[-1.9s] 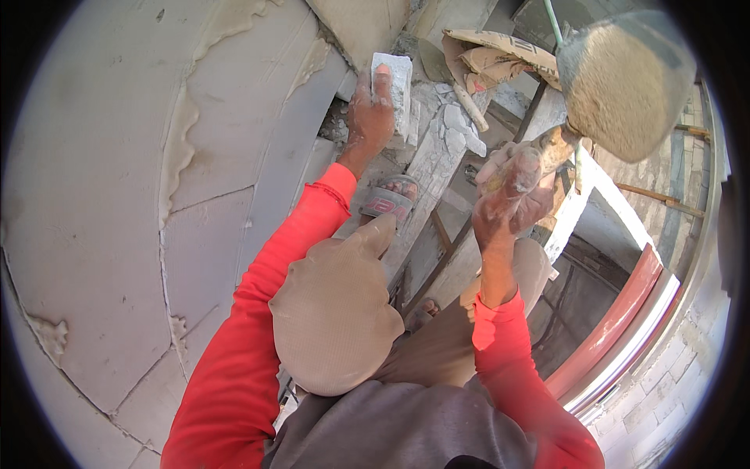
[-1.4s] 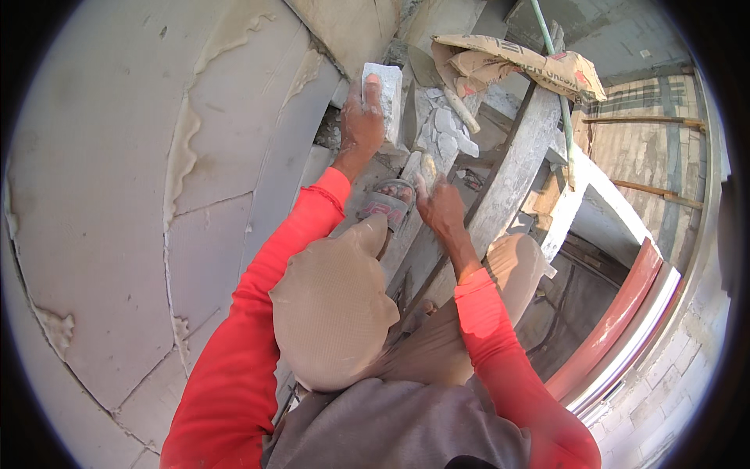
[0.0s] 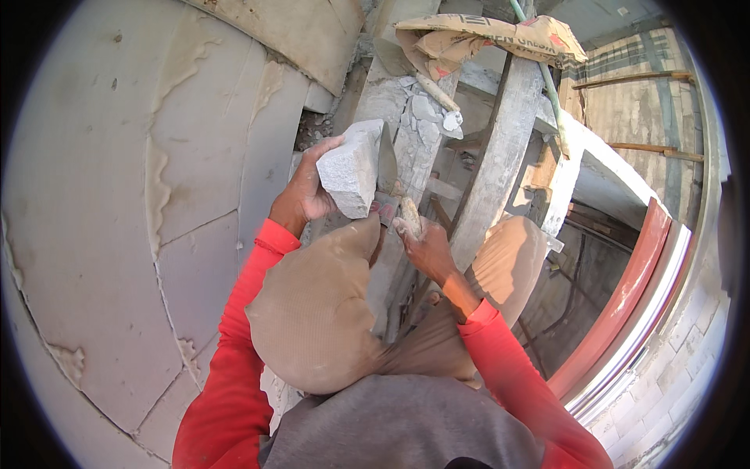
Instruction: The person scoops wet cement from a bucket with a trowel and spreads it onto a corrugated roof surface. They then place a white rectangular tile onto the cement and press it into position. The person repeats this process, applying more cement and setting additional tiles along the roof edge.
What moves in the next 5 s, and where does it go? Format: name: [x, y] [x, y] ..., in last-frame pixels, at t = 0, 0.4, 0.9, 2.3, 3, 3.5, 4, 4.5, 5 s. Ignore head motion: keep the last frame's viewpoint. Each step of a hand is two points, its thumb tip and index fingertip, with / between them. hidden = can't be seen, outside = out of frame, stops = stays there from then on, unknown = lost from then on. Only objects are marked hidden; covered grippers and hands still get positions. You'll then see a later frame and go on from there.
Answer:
white rectangular concrete block: [352, 166] [381, 112] [388, 126] [391, 128] [389, 138] [360, 143] [363, 150] [364, 145] [357, 147]
metal trowel with wooden handle: [396, 193] [425, 135] [415, 107] [401, 84] [422, 89] [404, 131] [392, 121] [433, 105] [380, 111]
left hand: [336, 137]/[362, 147] [378, 127]/[372, 114] [390, 141]/[371, 122] [389, 138]/[372, 123] [384, 138]/[372, 129] [348, 140]/[363, 139] [353, 144]/[360, 141] [351, 142]/[367, 142] [340, 132]/[358, 134]
right hand: [399, 224]/[408, 234] [434, 163]/[445, 173] [424, 125]/[436, 130] [411, 105]/[423, 104] [430, 121]/[439, 141] [419, 163]/[429, 172] [405, 151]/[417, 156] [410, 139]/[413, 142] [396, 145]/[408, 145]

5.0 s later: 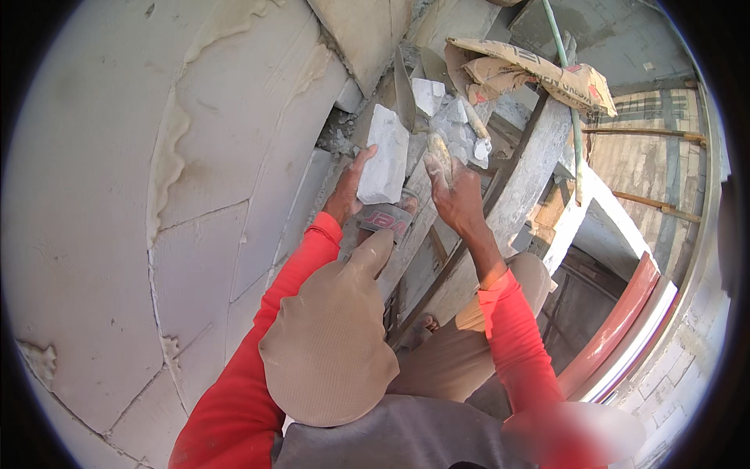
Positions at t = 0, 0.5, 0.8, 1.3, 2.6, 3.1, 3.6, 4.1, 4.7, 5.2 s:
white rectangular concrete block: [383, 155] [382, 154] [355, 160] [334, 99] [372, 252] [378, 248] [379, 244] [463, 363] outside outside
metal trowel with wooden handle: [421, 123] [412, 127] [430, 151] [408, 164] [446, 167] [440, 199] [429, 156] stops
small white block chunk: [428, 95] [428, 95] [462, 116] [472, 99] [537, 149] hidden hidden hidden hidden hidden
left hand: [371, 135]/[386, 141] [371, 144]/[385, 147] [346, 149]/[359, 152] [316, 73]/[335, 101] [345, 227]/[363, 235] [353, 226]/[373, 232] [355, 223]/[370, 228] [409, 365]/[401, 350] unknown
right hand: [431, 163]/[440, 165] [412, 156]/[431, 168] [420, 180]/[430, 201] [396, 188]/[408, 205] [431, 197]/[439, 218] [436, 237]/[450, 251] [424, 203]/[444, 199] [535, 312]/[487, 296] outside/[619, 463] outside

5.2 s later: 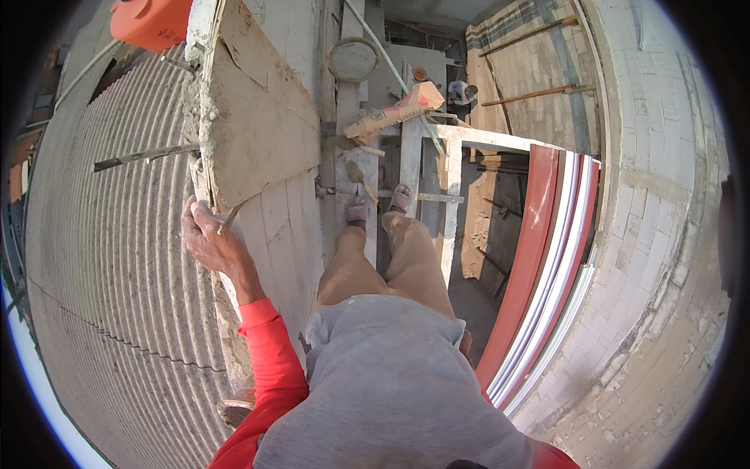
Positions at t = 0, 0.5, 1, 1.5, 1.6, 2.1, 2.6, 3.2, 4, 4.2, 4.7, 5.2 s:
white rectangular concrete block: [475, 261] [485, 257] [482, 128] outside outside [79, 110] [174, 205] [182, 220] [181, 232] [182, 221] [197, 227] [206, 238]
left hand: [193, 207]/[192, 199] [192, 202]/[205, 211] [197, 201]/[203, 207] [207, 201]/[213, 209] [207, 203]/[210, 207] [80, 165]/[96, 138] [172, 226]/[180, 229] [184, 226]/[185, 252] [185, 227]/[176, 269] [190, 215]/[177, 255] [196, 237]/[194, 262] [203, 250]/[199, 273]
right hand: [444, 332]/[450, 333] [488, 244]/[500, 242] [508, 117]/[509, 109] outside unknown

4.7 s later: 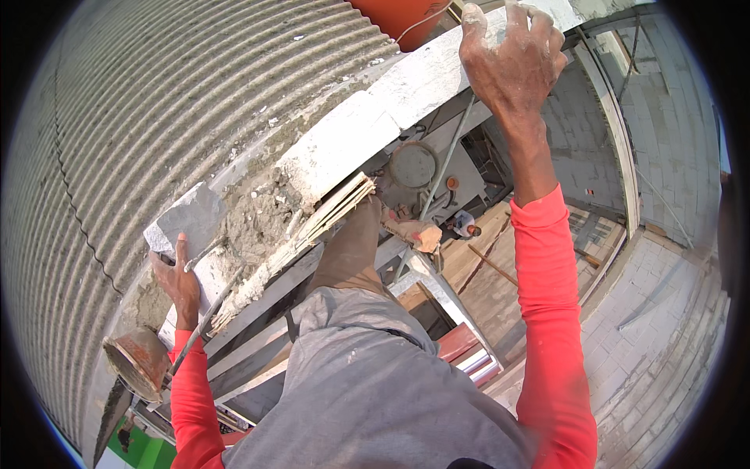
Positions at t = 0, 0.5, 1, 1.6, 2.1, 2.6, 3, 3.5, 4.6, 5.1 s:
white rectangular concrete block: [185, 223] [185, 208] [170, 126] outside [441, 18] [432, 26] [426, 30] [426, 37] [432, 23] [434, 34]
left hand: [180, 237]/[164, 242] [177, 250]/[162, 253] [152, 168]/[130, 160] [405, 82]/[392, 69] [424, 88]/[416, 75] [418, 95]/[416, 83] [417, 94]/[410, 87] [424, 98]/[416, 100] [425, 83]/[415, 85] [429, 90]/[421, 96]
right hand: [473, 48]/[484, 34] outside [541, 2]/outside [551, 0]/outside [561, 7]/[559, 6] [571, 19]/[571, 15] [570, 17]/[570, 10] [567, 9]/[568, 5] [560, 15]/[560, 11] [571, 21]/[570, 20]

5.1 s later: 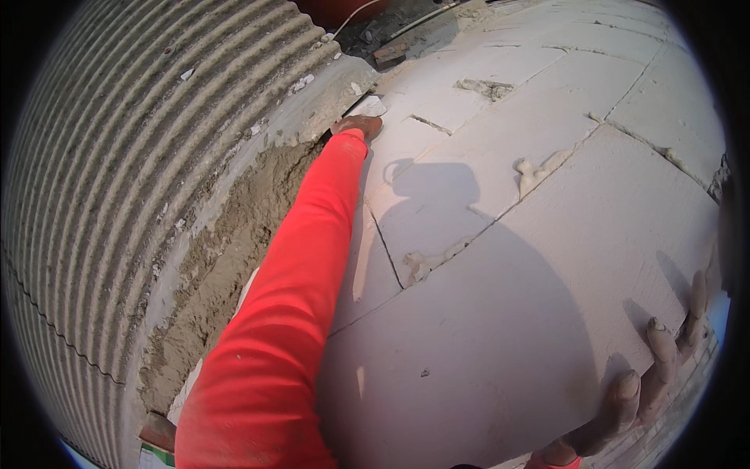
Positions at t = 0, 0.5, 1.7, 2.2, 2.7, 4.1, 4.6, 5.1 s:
metal trowel with wooden handle: hidden hidden hidden [289, 279] [292, 282] hidden [289, 27] [379, 65]
left hand: [373, 121]/[364, 121] [315, 151]/[311, 144] [282, 406]/[384, 413] unknown
right hand: [615, 387]/[641, 325] [615, 352]/[647, 311] [441, 272]/[442, 263] [299, 273]/[302, 266] [291, 290]/[293, 289] unknown

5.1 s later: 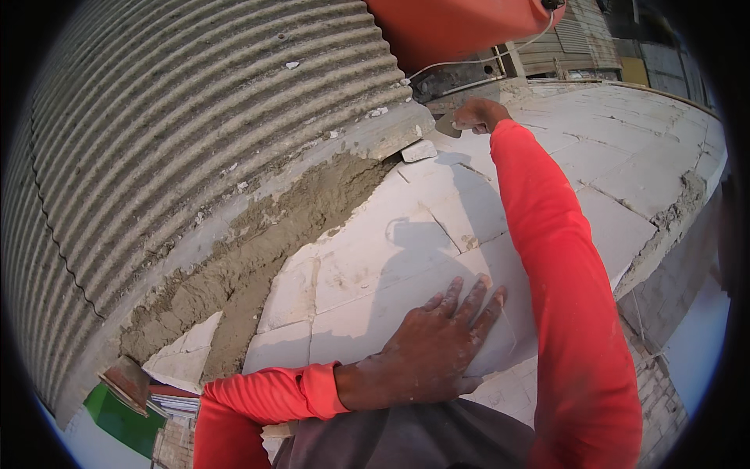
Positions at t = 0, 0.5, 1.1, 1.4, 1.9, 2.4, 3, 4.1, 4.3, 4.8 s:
metal trowel with wooden handle: [458, 124] [445, 151] [447, 152] [444, 148] [444, 151] [443, 148] [461, 143] [601, 318] [489, 319] [356, 375]
left hand: [476, 374]/[499, 292] [473, 359]/[496, 293] [468, 355]/[498, 295] [462, 354]/[496, 301] [472, 349]/[499, 296] [467, 350]/[499, 301] [475, 367]/[499, 294] [456, 367]/[509, 292] [453, 366]/[502, 315] [430, 303]/[448, 253]
right hand: [466, 128]/[471, 127] [448, 149]/[453, 154] [448, 151]/[455, 154] [443, 152]/[452, 154] [440, 150]/[448, 152] [439, 155]/[448, 159] [460, 140]/[470, 144] [570, 310]/[565, 305] [472, 323]/[465, 326] [346, 372]/[342, 377]

